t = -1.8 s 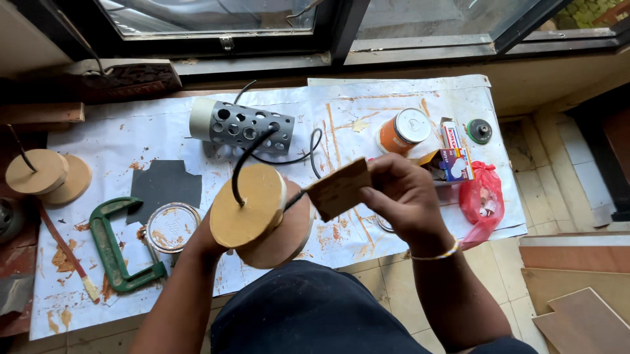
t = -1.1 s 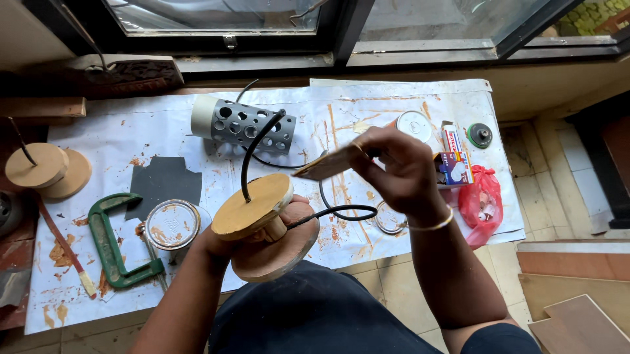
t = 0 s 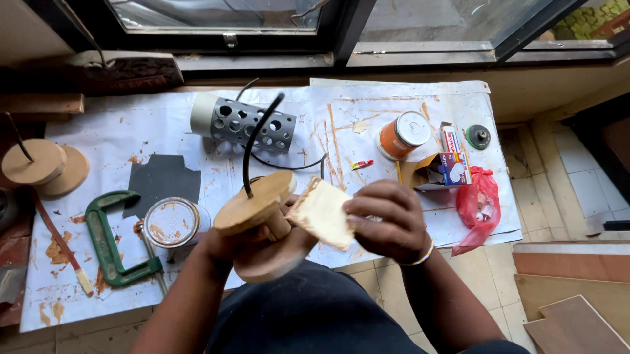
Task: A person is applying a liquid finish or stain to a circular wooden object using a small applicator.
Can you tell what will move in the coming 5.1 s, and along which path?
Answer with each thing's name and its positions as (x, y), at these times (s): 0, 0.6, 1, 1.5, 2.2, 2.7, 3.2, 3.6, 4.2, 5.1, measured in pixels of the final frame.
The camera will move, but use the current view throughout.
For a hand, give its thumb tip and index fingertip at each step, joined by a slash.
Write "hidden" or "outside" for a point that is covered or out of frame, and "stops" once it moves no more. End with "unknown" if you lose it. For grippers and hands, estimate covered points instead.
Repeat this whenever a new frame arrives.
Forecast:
wooden spool-shaped lamp base with black cable: (264, 222) (271, 185) (271, 192) (284, 188) (282, 185) (283, 185) (282, 185) (293, 190) (290, 195) (298, 207)
small square wooden spreader: (322, 212) (370, 167) (359, 187) (340, 189) (333, 204) (331, 202) (322, 208) (343, 186) (371, 172) (349, 179)
left hand: (265, 232)/(298, 222) (278, 186)/(284, 191) (290, 199)/(295, 195) (291, 205)/(297, 187) (292, 204)/(293, 187) (294, 199)/(289, 190) (293, 201)/(289, 193) (301, 206)/(300, 189) (297, 211)/(302, 189) (303, 224)/(309, 199)
right hand: (344, 223)/(344, 223) (374, 182)/(377, 176) (367, 199)/(370, 195) (358, 194)/(359, 199) (353, 212)/(350, 217) (353, 215)/(346, 219) (343, 218)/(340, 224) (364, 179)/(367, 177) (389, 168)/(394, 171) (368, 156)/(359, 154)

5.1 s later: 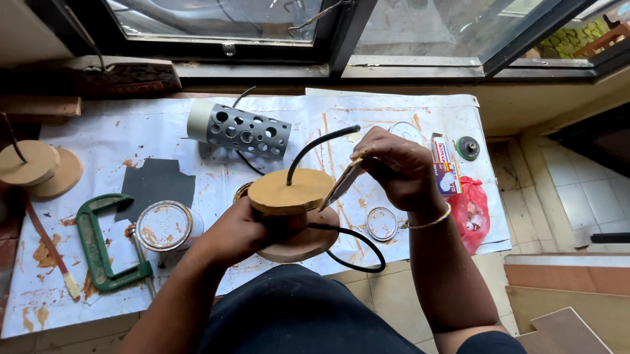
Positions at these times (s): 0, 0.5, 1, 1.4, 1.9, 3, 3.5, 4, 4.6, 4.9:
wooden spool-shaped lamp base with black cable: (293, 209) (290, 212) (290, 215) (281, 206) (281, 203) (290, 224) (293, 217) (293, 214) (286, 203) (279, 201)
small square wooden spreader: (344, 181) (343, 174) (340, 166) (344, 206) (335, 214) (337, 187) (342, 196) (338, 173) (328, 176) (315, 187)
left hand: (298, 226)/(304, 202) (296, 227)/(303, 203) (302, 233)/(311, 208) (292, 221)/(294, 194) (297, 214)/(295, 193) (298, 236)/(304, 219) (300, 229)/(306, 213) (299, 224)/(306, 210) (290, 218)/(294, 205) (293, 208)/(287, 194)
right hand: (362, 159)/(354, 156) (360, 150)/(352, 148) (359, 147)/(355, 144) (345, 213)/(363, 206) (348, 216)/(355, 225) (351, 164)/(348, 160) (354, 170)/(352, 165) (357, 156)/(356, 148) (352, 172)/(354, 164) (339, 192)/(343, 179)

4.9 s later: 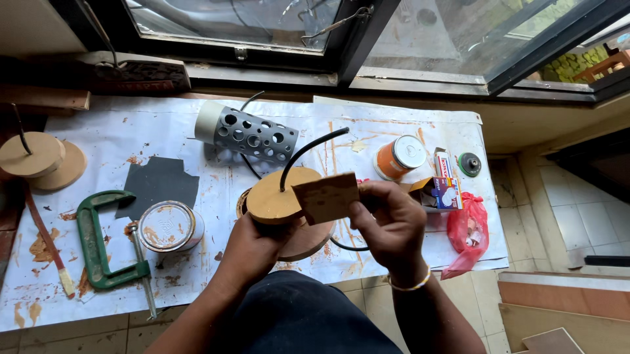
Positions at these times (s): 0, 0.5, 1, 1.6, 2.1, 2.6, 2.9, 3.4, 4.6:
small square wooden spreader: (327, 198) (346, 180) (344, 180) (330, 214) (341, 197) (347, 182) (342, 195) (362, 172) (348, 176)
left hand: (303, 217)/(296, 202) (298, 216)/(285, 192) (283, 222)/(277, 195) (292, 214)/(276, 190) (288, 218)/(274, 193) (284, 226)/(284, 200) (276, 226)/(283, 202) (284, 219)/(286, 200) (287, 225)/(296, 210)
right hand: (350, 204)/(355, 191) (366, 186)/(369, 176) (362, 193)/(371, 187) (354, 230)/(365, 218) (359, 205)/(369, 196) (369, 187)/(370, 177) (362, 201)/(365, 187) (370, 188)/(371, 183) (346, 190)/(351, 193)

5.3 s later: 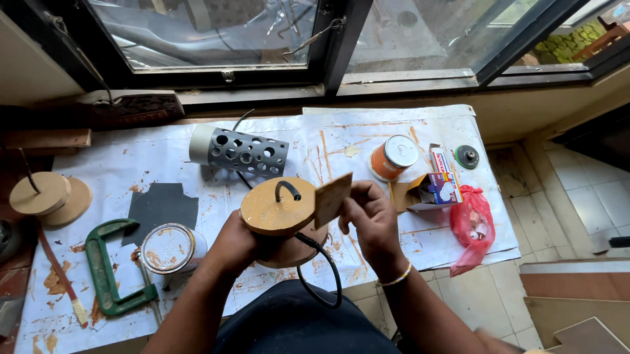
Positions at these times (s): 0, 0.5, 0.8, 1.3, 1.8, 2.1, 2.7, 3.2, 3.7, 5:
wooden spool-shaped lamp base with black cable: (282, 217) (276, 213) (271, 203) (262, 204) (261, 209) (271, 221) (270, 231) (271, 228) (284, 237) (288, 235)
small square wooden spreader: (333, 200) (342, 186) (325, 216) (327, 206) (350, 188) (323, 205) (317, 217) (337, 207) (320, 204) (314, 195)
left hand: (280, 229)/(289, 220) (276, 225)/(281, 215) (268, 219)/(256, 203) (262, 216)/(255, 209) (255, 219)/(246, 203) (273, 233)/(277, 219) (284, 240)/(285, 228) (281, 238)/(282, 219) (296, 247)/(295, 226) (300, 244)/(300, 222)
right hand: (346, 200)/(346, 192) (360, 194)/(362, 186) (344, 218)/(349, 207) (350, 207)/(351, 196) (371, 193)/(374, 182) (343, 206)/(347, 194) (323, 224)/(337, 224) (345, 210)/(352, 210) (341, 184)/(336, 177) (333, 178)/(330, 171)

